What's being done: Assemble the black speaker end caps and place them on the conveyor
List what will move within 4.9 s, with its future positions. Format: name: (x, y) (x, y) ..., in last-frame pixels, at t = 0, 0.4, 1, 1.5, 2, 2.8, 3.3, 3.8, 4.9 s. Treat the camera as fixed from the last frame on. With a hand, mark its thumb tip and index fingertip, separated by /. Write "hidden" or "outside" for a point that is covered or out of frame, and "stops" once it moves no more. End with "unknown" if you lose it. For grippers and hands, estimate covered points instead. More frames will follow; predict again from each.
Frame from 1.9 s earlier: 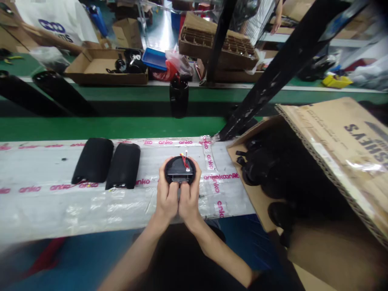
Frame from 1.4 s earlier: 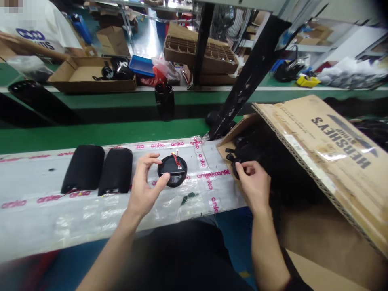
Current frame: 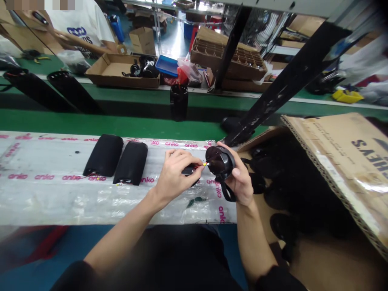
black cylindrical speaker body: (191, 172) (190, 173) (185, 173) (176, 172) (183, 174) (181, 176) (183, 177) stops
black round end cap with strap: (219, 162) (214, 165) (209, 163) (187, 168) (187, 169) (184, 172) (185, 172) (186, 174) (183, 174)
left hand: (201, 165)/(201, 168) (201, 165)/(202, 167) (197, 165)/(198, 165) (170, 157)/(183, 158) (175, 164)/(181, 159) (174, 160)/(192, 158) (173, 162)/(182, 159) (181, 179)/(183, 155) (183, 183)/(190, 158)
right hand: (230, 165)/(217, 144) (223, 175)/(214, 147) (217, 170)/(215, 146) (186, 184)/(191, 151) (199, 168)/(200, 159) (201, 175)/(200, 162) (189, 189)/(199, 164) (197, 180)/(201, 163) (196, 178)/(199, 162)

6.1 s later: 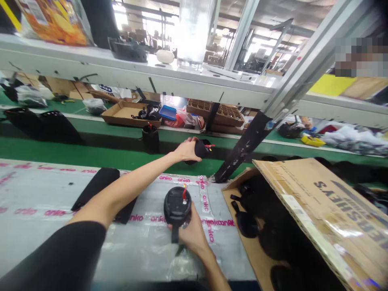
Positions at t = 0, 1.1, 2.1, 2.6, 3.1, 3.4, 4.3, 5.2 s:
black cylindrical speaker body: (179, 215) (182, 153) stops
black round end cap with strap: (178, 204) (183, 145) stops
black cylindrical speaker body: (197, 150) (170, 219) (188, 213) (189, 211) (189, 212) (189, 213) (187, 218) (192, 220)
left hand: (201, 162)/(200, 143) (175, 250)/(171, 204) (185, 225)/(183, 198) (184, 221)/(182, 199) (188, 230)/(187, 197) (187, 204)/(198, 199) (188, 197)/(178, 210) (188, 199)/(185, 204)
right hand: (170, 225)/(182, 197) (188, 238)/(185, 197) (191, 223)/(199, 203) (193, 226)/(201, 199) (194, 224)/(199, 197) (193, 224)/(201, 196) (197, 206)/(198, 204) (195, 208)/(198, 205)

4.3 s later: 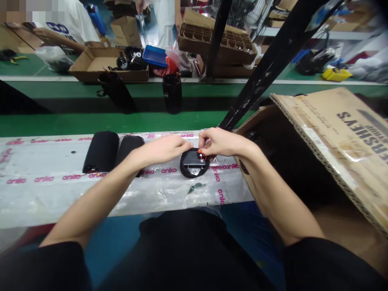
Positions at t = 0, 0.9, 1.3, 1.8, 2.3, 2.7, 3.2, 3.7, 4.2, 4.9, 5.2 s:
black round end cap with strap: (247, 166) (247, 166) (250, 162) (222, 164) (227, 154) (220, 151) (218, 155) (216, 157) (205, 158) (195, 160) (196, 161)
left hand: (192, 146)/(183, 159) (192, 149)/(189, 154) (192, 153)/(189, 156) (209, 158)/(203, 158) (208, 158)/(207, 157) (207, 160)/(212, 162) (206, 159)/(203, 157) (203, 160)/(205, 161) (197, 163)/(199, 163) (183, 165)/(187, 144) (185, 155)/(194, 147)
right hand: (203, 154)/(204, 151) (201, 155)/(204, 153) (243, 162)/(249, 166) (227, 172)/(225, 164) (238, 149)/(221, 139) (232, 153)/(215, 136) (220, 167)/(214, 140) (215, 171)/(215, 142) (207, 172)/(206, 138) (191, 177)/(196, 144) (197, 173)/(208, 145)

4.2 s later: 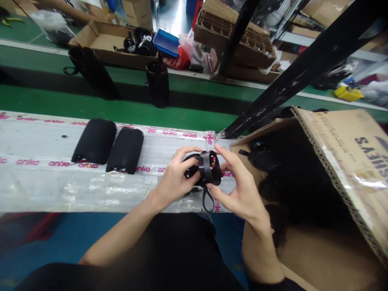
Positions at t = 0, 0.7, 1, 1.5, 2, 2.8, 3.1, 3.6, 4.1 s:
black cylindrical speaker body: (193, 169) (196, 172) (199, 171) (203, 171) (200, 175) (196, 176) (194, 177) (183, 124) (181, 90)
black round end cap with strap: (210, 167) (199, 167) (202, 167) (208, 166) (206, 173) (199, 173) (196, 174) (188, 107) (178, 68)
left hand: (199, 169)/(201, 169) (185, 172)/(192, 147) (188, 160)/(198, 152) (186, 164)/(188, 161) (186, 164)/(198, 155) (186, 163)/(198, 156) (187, 164)/(199, 157) (134, 156)/(113, 137) (131, 163)/(103, 137)
right hand: (209, 182)/(215, 145) (190, 185)/(201, 149) (198, 181)/(213, 152) (210, 172)/(208, 160) (213, 175)/(212, 158) (197, 187)/(205, 159) (197, 187)/(205, 159) (177, 135)/(185, 119) (174, 104)/(189, 88)

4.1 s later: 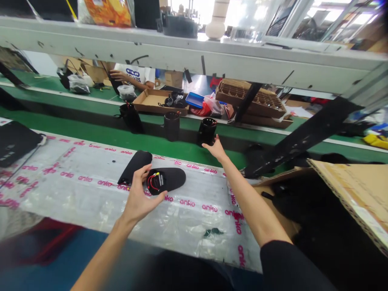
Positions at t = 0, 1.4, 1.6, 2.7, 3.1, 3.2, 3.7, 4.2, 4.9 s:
black cylindrical speaker body: (207, 133) (210, 141) stops
black round end cap with strap: (209, 123) (213, 132) stops
black cylindrical speaker body: (166, 180) (204, 199) (203, 198) (201, 196) (201, 195) (201, 196) (202, 196) stops
left hand: (163, 190)/(150, 167) (201, 206)/(199, 183) (198, 205)/(198, 183) (207, 183)/(201, 187) (208, 180)/(202, 182) (205, 182)/(199, 185) (201, 179)/(195, 186) (201, 178)/(198, 185) (206, 198)/(200, 191)
right hand: (201, 143)/(212, 131) (205, 210)/(213, 188) (206, 208)/(214, 187) (216, 192)/(212, 196) (216, 190)/(213, 195) (216, 190)/(213, 199) (217, 191)/(215, 201) (215, 191)/(209, 193) (276, 213)/(276, 213)

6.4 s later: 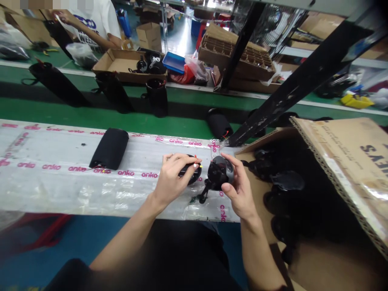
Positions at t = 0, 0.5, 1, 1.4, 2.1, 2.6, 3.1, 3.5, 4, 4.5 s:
black round end cap with strap: (220, 172) (217, 174) (217, 171) (214, 171) (206, 163) (210, 164) (210, 164) (198, 168) (191, 164) (185, 165)
left hand: (194, 164)/(198, 162) (197, 168)/(198, 163) (201, 164)/(200, 164) (195, 168)/(197, 169) (188, 158)/(187, 157) (197, 162)/(198, 161) (199, 167)/(202, 166) (191, 165)/(192, 165) (184, 165)/(190, 165) (175, 160)/(186, 153)
right hand: (221, 181)/(220, 156) (227, 174)/(211, 159) (220, 180)/(214, 155) (221, 180)/(212, 154) (201, 173)/(205, 148) (215, 170)/(209, 151) (214, 174)/(209, 148) (195, 189)/(202, 148) (190, 182)/(197, 147) (195, 178)/(195, 150)

